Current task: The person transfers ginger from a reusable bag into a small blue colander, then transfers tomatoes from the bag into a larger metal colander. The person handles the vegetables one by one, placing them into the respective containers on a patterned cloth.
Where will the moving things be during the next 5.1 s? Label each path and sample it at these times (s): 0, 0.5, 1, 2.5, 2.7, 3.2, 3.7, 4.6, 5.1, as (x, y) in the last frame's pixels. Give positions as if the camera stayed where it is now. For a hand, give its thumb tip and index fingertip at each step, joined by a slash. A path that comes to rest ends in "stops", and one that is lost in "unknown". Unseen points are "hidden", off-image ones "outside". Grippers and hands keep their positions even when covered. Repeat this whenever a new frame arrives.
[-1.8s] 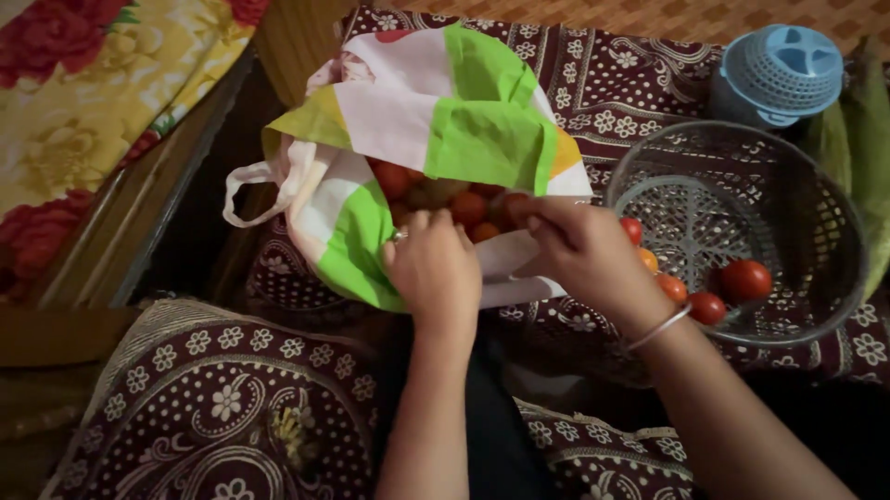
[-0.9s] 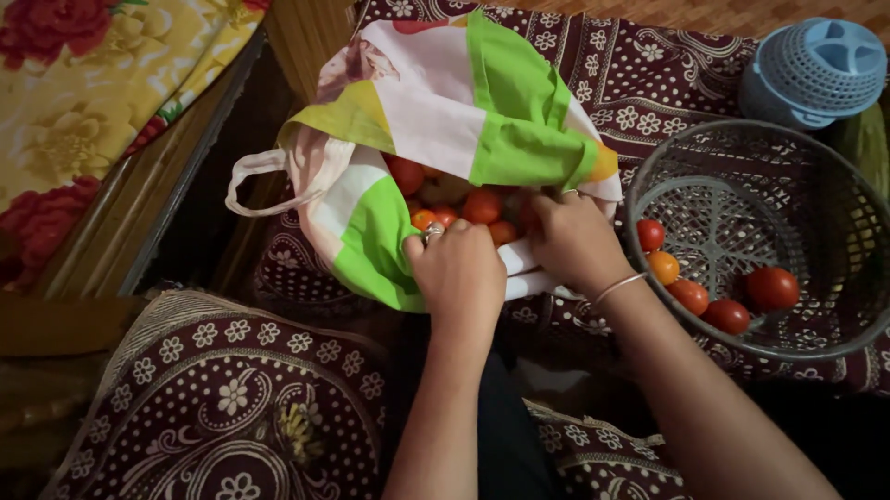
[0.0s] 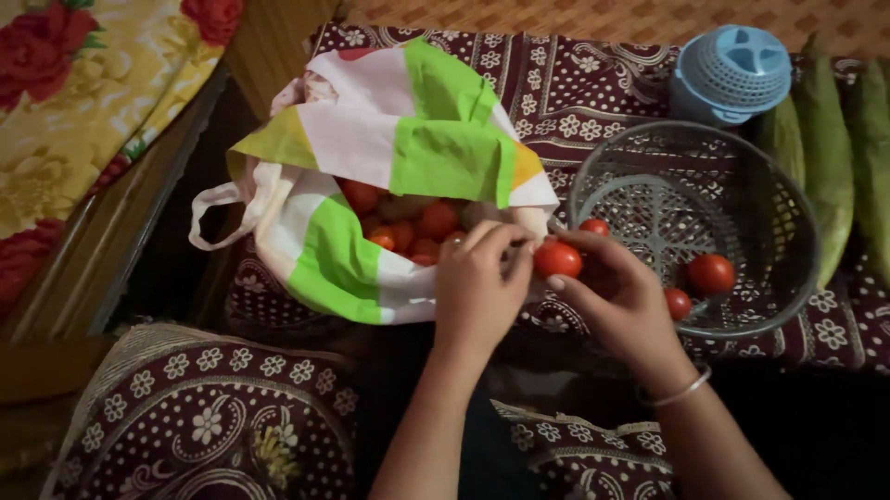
red tomato: (558, 260) (619, 272) (639, 218) (600, 200) stops
small orange-red tomato: hidden hidden hidden hidden hidden hidden hidden (489, 240) (569, 273)
left hand: (531, 245)/(528, 238) (599, 266)/(603, 250) (585, 267)/(593, 245) (535, 232)/(530, 214) (490, 224)/(480, 218) (392, 253)/(392, 246) (399, 256)/(393, 250) (438, 245)/(417, 228) (534, 247)/(527, 239)
right hand: (555, 285)/(561, 238) (634, 290)/(643, 254) (643, 231)/(661, 205) (597, 235)/(607, 200) (579, 245)/(579, 218) (481, 241)/(466, 218) (460, 230)/(458, 191) (501, 233)/(496, 226) (604, 277)/(578, 248)

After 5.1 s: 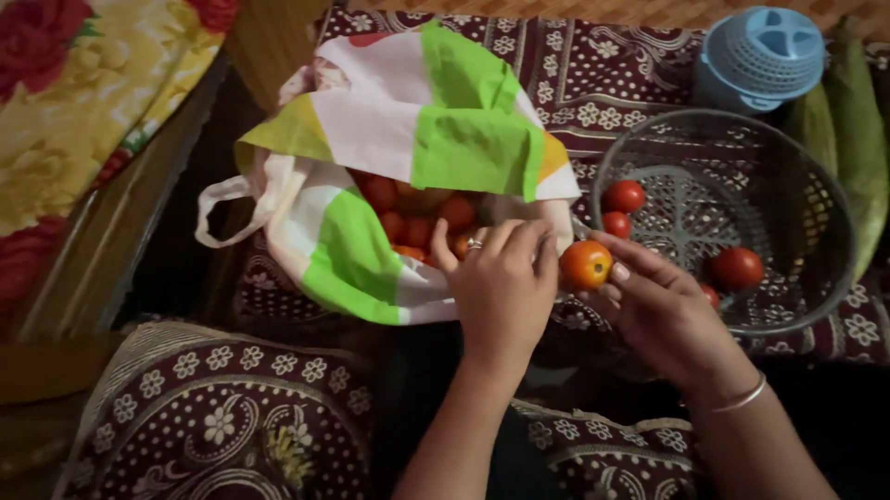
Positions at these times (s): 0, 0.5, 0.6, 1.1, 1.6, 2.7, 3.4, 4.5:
small orange-red tomato: (585, 265) (691, 251) (702, 249) (670, 200) (634, 177) stops
left hand: (551, 238)/(543, 231) (591, 261)/(584, 248) (604, 270)/(597, 247) (610, 275)/(604, 236) (606, 273)/(602, 240) (439, 240)/(417, 225) (441, 241)/(428, 227) (437, 237)/(431, 229)
right hand: (622, 270)/(593, 239) (720, 262)/(702, 228) (717, 261)/(707, 226) (665, 222)/(662, 184) (636, 197)/(633, 151) (524, 253)/(509, 221) (459, 215)/(458, 196) (484, 239)/(482, 222)

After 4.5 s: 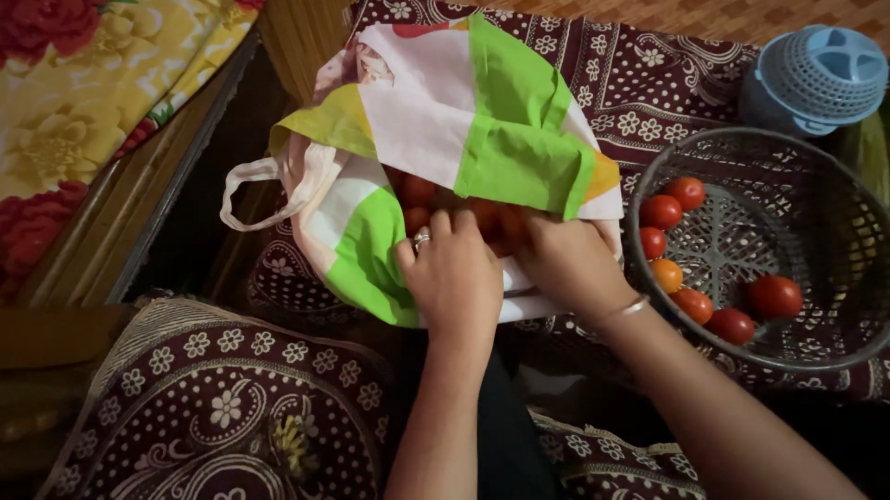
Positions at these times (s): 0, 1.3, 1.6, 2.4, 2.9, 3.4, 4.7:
oval orange-red tomato: hidden (694, 287) (763, 258) (763, 306) (772, 324) (757, 323) (759, 328)
left hand: (473, 240)/(467, 230) (680, 304)/(661, 267) (652, 282)/(647, 247) (640, 274)/(634, 241) (645, 274)/(639, 240) stops
right hand: (519, 244)/(518, 227) (689, 318)/(704, 271) (759, 292)/(775, 238) (760, 334)/(751, 287) (769, 341)/(742, 305) (749, 337)/(733, 307) (774, 317)/(767, 298)

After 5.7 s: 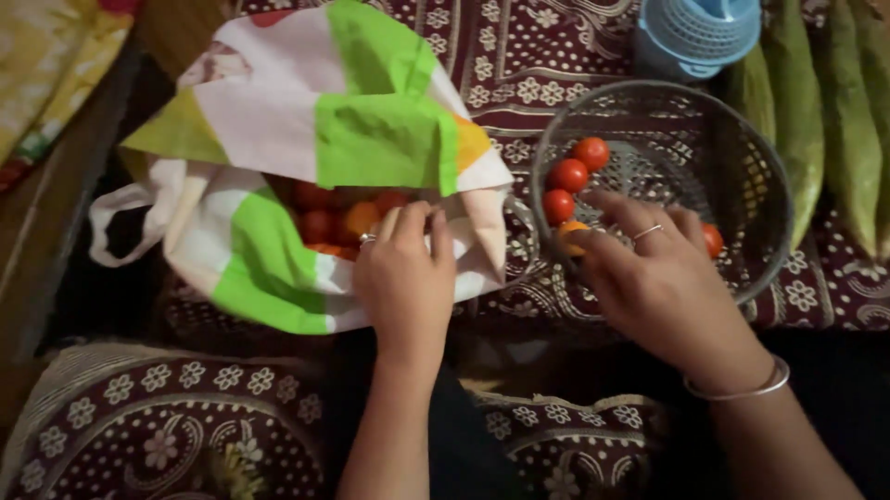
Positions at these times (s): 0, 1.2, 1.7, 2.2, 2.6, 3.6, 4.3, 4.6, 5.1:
large red tomato: hidden hidden hidden (403, 228) (514, 246) (702, 212) (706, 199) (697, 201) (693, 203)
left hand: (438, 215)/(430, 212) (375, 240)/(356, 215) (373, 244)/(362, 224) (377, 246)/(363, 225) (478, 247)/(485, 211) (626, 300)/(599, 250) (590, 227)/(590, 207) stops
right hand: (593, 268)/(575, 239) (408, 236)/(400, 198) (407, 239)/(409, 198) (418, 255)/(416, 204) (531, 267)/(524, 215) (701, 231)/(712, 185) (702, 206)/(702, 193) (720, 218)/(686, 194) (704, 206)/(689, 186)

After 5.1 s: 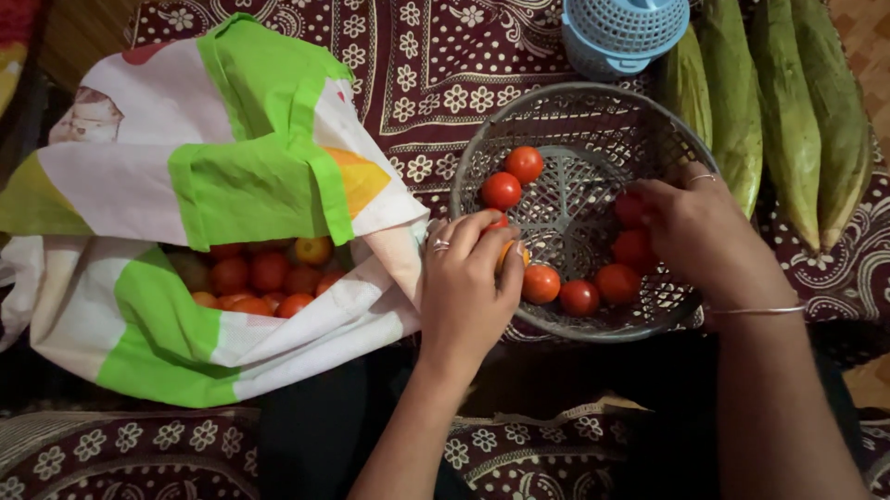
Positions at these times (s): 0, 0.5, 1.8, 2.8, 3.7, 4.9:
green and white cloth bag: (217, 214) (217, 214) (237, 214) (249, 218) (231, 219) (231, 219)
small red tomato: hidden hidden hidden hidden (412, 262) (524, 262)
left hand: (516, 247)/(512, 231) (518, 250)/(511, 234) (249, 271)/(209, 246) (285, 240)/(240, 251) (392, 292)/(372, 262) (499, 282)/(491, 269)
right hand: (646, 210)/(629, 188) (649, 218)/(628, 181) (349, 315)/(318, 282) (353, 259)/(345, 212) (443, 259)/(421, 239) (540, 278)/(521, 232)

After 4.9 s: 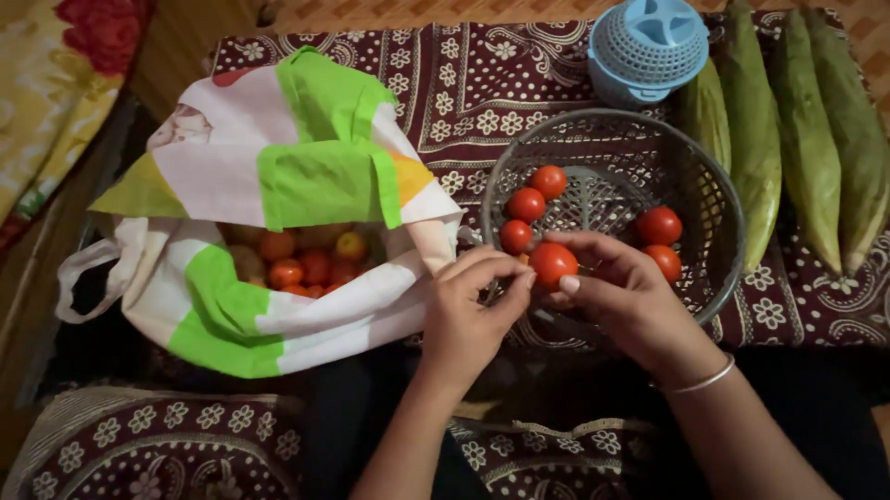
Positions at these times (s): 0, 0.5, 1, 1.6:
small red tomato: (552, 264) (668, 196) (659, 185) (649, 198)
left hand: (529, 279)/(522, 267) (495, 248)/(479, 246) (566, 266)/(560, 239) (566, 267)/(561, 248)
right hand: (567, 278)/(550, 238) (669, 220)/(675, 171) (663, 196)/(653, 183) (659, 212)/(642, 195)

